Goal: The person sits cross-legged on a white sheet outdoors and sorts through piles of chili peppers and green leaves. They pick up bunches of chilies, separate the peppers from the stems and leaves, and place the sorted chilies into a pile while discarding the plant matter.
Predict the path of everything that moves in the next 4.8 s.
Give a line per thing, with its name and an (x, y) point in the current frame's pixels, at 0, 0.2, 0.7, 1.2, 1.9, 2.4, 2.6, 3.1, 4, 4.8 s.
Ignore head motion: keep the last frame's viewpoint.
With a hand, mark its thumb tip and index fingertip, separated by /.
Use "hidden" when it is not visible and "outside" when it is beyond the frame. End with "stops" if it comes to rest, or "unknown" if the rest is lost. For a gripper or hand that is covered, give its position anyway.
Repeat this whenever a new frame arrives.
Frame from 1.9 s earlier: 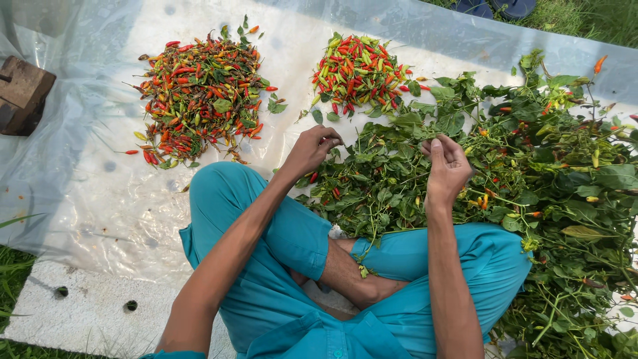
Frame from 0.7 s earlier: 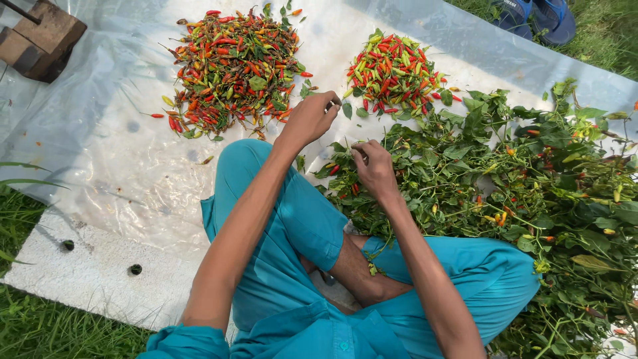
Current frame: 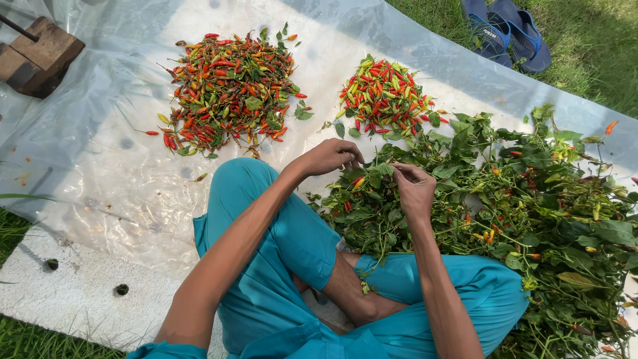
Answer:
leafy chili sprig: (379, 173) (384, 177) (385, 179) (380, 182) (384, 183) (387, 174) (391, 176) (403, 181) (385, 182) (455, 179)
red chili pepper: hidden hidden (368, 195) (362, 204) (360, 197) (363, 173) (365, 173) hidden hidden hidden
left hand: (353, 156)/(362, 163) (367, 177)/(369, 177) (369, 184)/(372, 190) (362, 192)/(364, 197) (363, 180)/(370, 192) (250, 41)/(250, 41) (268, 58)/(268, 50) (393, 181)/(392, 188) (372, 191)/(389, 171) (368, 158)/(367, 157)
right hand: (393, 167)/(393, 164) (393, 174)/(393, 172) (394, 180)/(394, 178) (387, 181)/(387, 180) (387, 183)/(388, 180) (394, 179)/(394, 177) (397, 180)/(397, 175) (408, 180)/(410, 176) (402, 187)/(399, 178) (452, 177)/(454, 172)

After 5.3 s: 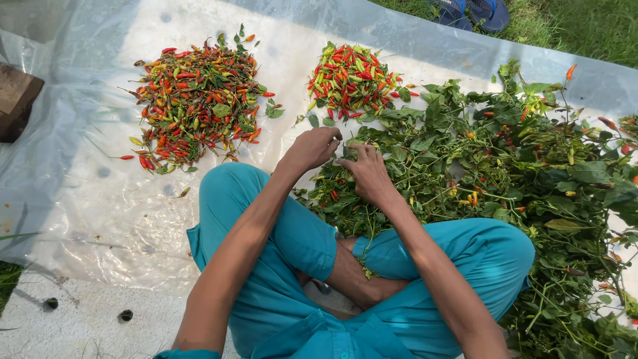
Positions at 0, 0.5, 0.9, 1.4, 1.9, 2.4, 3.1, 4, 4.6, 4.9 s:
small thin chili sprig: hidden (369, 150) (369, 160) (372, 170) (375, 156) (358, 172) (361, 170) (380, 151) hidden hidden
long-stemmed chili sprig: hidden hidden hidden hidden hidden hidden hidden hidden (348, 175) (367, 156)
left hand: (337, 142)/(339, 143) (348, 138)/(356, 143) (353, 148)/(356, 147) (342, 157)/(348, 143) (357, 156)/(361, 159) (352, 152)/(352, 155) (344, 151)/(349, 155) (337, 149)/(343, 152) (331, 141)/(334, 147) (330, 134)/(337, 141)
right hand: (356, 172)/(342, 165) (375, 155)/(372, 162) (376, 165)/(371, 165) (378, 165)/(373, 166) (385, 160)/(381, 164) (356, 191)/(357, 192) (372, 167)/(366, 182) (410, 150)/(399, 152) (353, 171)/(357, 166) (373, 144)/(372, 140)

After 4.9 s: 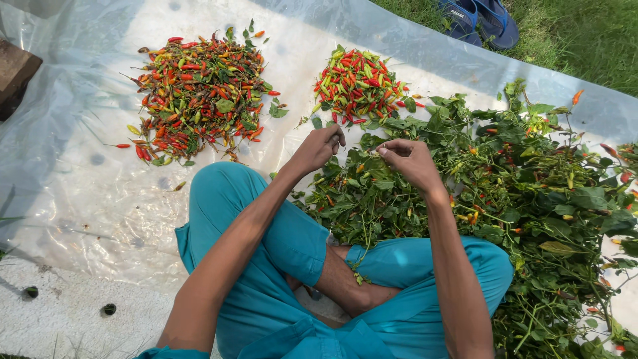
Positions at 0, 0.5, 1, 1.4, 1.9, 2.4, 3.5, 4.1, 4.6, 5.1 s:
long-stemmed chili sprig: (373, 165) (370, 164) (370, 175) (365, 178) (367, 178) (364, 179) (361, 183) (368, 173) stops
left hand: (337, 139)/(343, 146) (351, 147)/(359, 155) (362, 166)/(358, 175) (355, 165)/(363, 176) (341, 144)/(352, 150) (358, 179)/(357, 178) (352, 176)/(363, 176) (348, 160)/(362, 164) (369, 164)/(362, 175) (363, 152)/(358, 168)
right hand: (380, 153)/(379, 149) (380, 151)/(379, 151) (377, 166)/(376, 168) (370, 167)/(371, 171) (378, 164)/(376, 168) (377, 163)/(375, 167) (368, 169)/(369, 174) (381, 162)/(379, 167) stops

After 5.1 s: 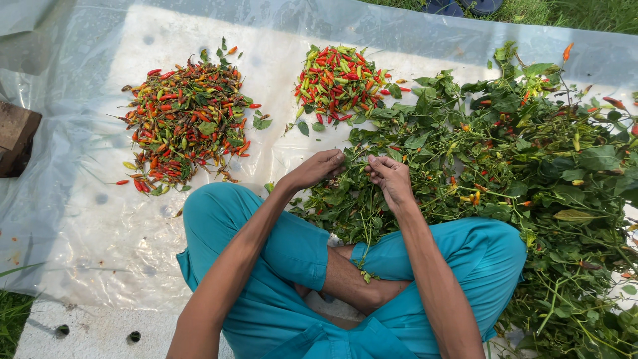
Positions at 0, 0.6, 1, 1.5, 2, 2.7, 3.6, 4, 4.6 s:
long-stemmed chili sprig: (357, 168) (356, 168) (355, 169) (370, 166) (368, 170) (367, 166) (432, 119) hidden hidden
left hand: (344, 152)/(342, 169) (342, 167)/(344, 172) (339, 164)/(344, 178) (343, 160)/(342, 168) (349, 175)/(348, 185) (348, 172)/(353, 175) (346, 172)/(348, 176) (337, 172)/(342, 170) (279, 135)/(290, 141)
right hand: (369, 155)/(369, 162) (367, 157)/(367, 164) (363, 159)/(364, 166) (388, 147)/(388, 155) (382, 148)/(382, 154) (383, 147)/(382, 154) (453, 105)/(454, 105) (436, 138)/(435, 130) (402, 163)/(394, 149)

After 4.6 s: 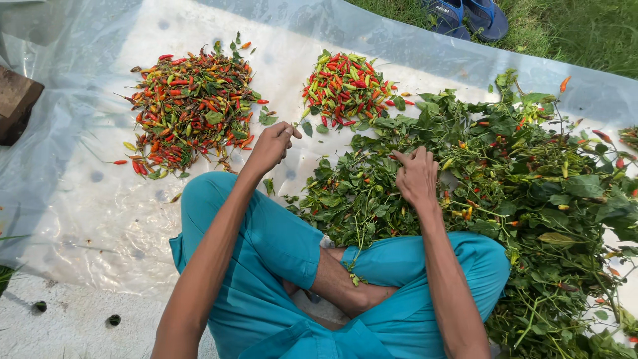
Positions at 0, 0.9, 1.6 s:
leafy branch with red-orange chilies: hidden (401, 174) (450, 182)
left hand: (289, 130)/(299, 137) (372, 208)/(365, 179) (321, 192)/(333, 181)
right hand: (403, 171)/(396, 157) (431, 160)/(429, 158) (524, 150)/(532, 154)

